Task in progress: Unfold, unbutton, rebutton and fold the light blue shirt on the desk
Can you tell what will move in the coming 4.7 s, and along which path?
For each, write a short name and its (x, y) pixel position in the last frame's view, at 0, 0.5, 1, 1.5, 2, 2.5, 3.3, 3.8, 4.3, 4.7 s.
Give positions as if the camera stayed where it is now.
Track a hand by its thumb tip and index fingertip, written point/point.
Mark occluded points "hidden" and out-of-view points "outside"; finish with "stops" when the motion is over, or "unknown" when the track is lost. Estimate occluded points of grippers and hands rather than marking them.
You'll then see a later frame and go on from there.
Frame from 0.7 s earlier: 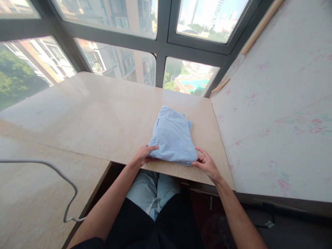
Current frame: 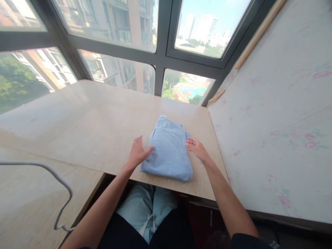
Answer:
light blue shirt: (169, 150) (169, 154) stops
left hand: (153, 146)/(143, 137) (169, 143)/(167, 133) (170, 141)/(169, 134) (169, 131)/(169, 125) (168, 134)/(168, 125) (165, 131)/(164, 121) (165, 131)/(165, 121) (165, 131)/(165, 122) stops
right hand: (186, 144)/(187, 138) (180, 130)/(180, 132) (184, 127)/(183, 131) (174, 126)/(177, 130) (183, 126)/(182, 127) (179, 124)/(177, 127) (185, 129)/(182, 126) (184, 134)/(181, 136) (188, 136)/(186, 136) (185, 130)/(185, 134)

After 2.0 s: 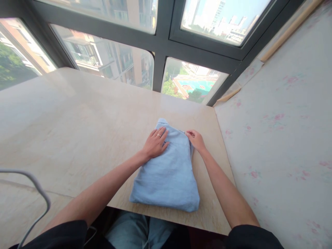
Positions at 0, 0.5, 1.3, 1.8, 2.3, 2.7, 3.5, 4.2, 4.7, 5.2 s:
light blue shirt: (167, 171) (166, 171) (167, 170) (166, 170) (166, 170) (167, 170) (167, 170) (170, 172) (172, 169) (174, 166)
left hand: (168, 143)/(169, 131) (165, 140)/(164, 127) (165, 141)/(165, 127) (165, 140)/(165, 128) (165, 141)/(165, 129) (166, 141)/(166, 130) (164, 123)/(161, 124) (167, 127)/(165, 126) (167, 126)/(160, 125) (156, 146)/(154, 144)
right hand: (186, 132)/(185, 133) (182, 132)/(179, 134) (191, 139)/(186, 134) (188, 142)/(184, 144) (192, 144)/(190, 144) (190, 138)/(189, 142) (188, 140)/(189, 140) (192, 139)/(193, 139) stops

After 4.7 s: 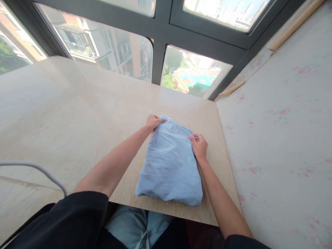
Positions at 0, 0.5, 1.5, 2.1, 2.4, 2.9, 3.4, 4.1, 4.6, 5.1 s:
left hand: (167, 120)/(159, 119) (154, 142)/(153, 139) (142, 191)/(152, 184) (146, 187)/(146, 169) (147, 188)/(143, 169) (139, 197)/(143, 170) (152, 164)/(150, 149) (169, 165)/(166, 148) stops
right hand: (191, 136)/(192, 136) (192, 137)/(191, 136) (179, 138)/(179, 129) (185, 143)/(189, 132) (186, 163)/(191, 149) (191, 159)/(190, 151) (190, 145)/(190, 139) (166, 120)/(166, 119) (171, 121)/(173, 125) (182, 124)/(185, 134)

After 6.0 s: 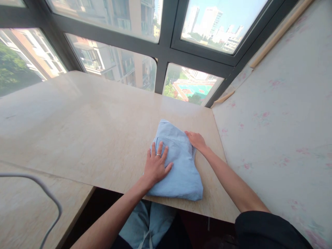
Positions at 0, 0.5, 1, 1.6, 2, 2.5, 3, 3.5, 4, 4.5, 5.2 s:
light blue shirt: (176, 163) (176, 162) (175, 161) (173, 163) (180, 167) (203, 169) (206, 169) (210, 170) (213, 177) stops
left hand: (171, 163)/(167, 147) (171, 163)/(168, 147) (172, 164)/(168, 147) (158, 153)/(151, 146) (169, 169)/(166, 166) (193, 177)/(184, 163) (198, 181)/(197, 162) (200, 183)/(201, 166) (182, 171)/(185, 165) (132, 159)/(136, 156) (134, 160)/(137, 158)
right hand: (185, 132)/(188, 138) (186, 142)/(190, 144) (189, 140)/(191, 143) (170, 153)/(174, 141) (181, 156)/(185, 145) (204, 157)/(213, 150) (210, 158)/(218, 152) (207, 181)/(215, 171) (194, 176)/(194, 165) (161, 160)/(159, 159) (156, 166)/(153, 164)

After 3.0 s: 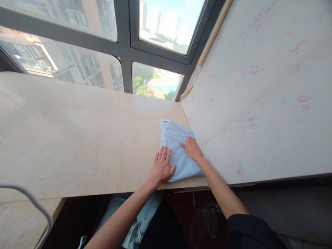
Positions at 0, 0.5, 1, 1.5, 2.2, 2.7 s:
left hand: (174, 164)/(171, 149) (175, 165)/(174, 151) (158, 159)/(161, 154) (106, 159)/(110, 156) (108, 160)/(111, 158) (109, 160)/(112, 158)
right hand: (182, 143)/(188, 138) (181, 162)/(187, 153) (167, 159)/(168, 152) (137, 153)/(135, 154) (132, 161)/(130, 160) (132, 161)/(129, 162)

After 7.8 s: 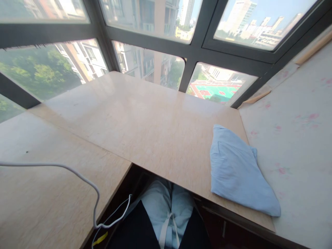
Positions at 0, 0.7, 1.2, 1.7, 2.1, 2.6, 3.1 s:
light blue shirt: (238, 172) (238, 172) (238, 172) (235, 168) (235, 167) (181, 145) (144, 134)

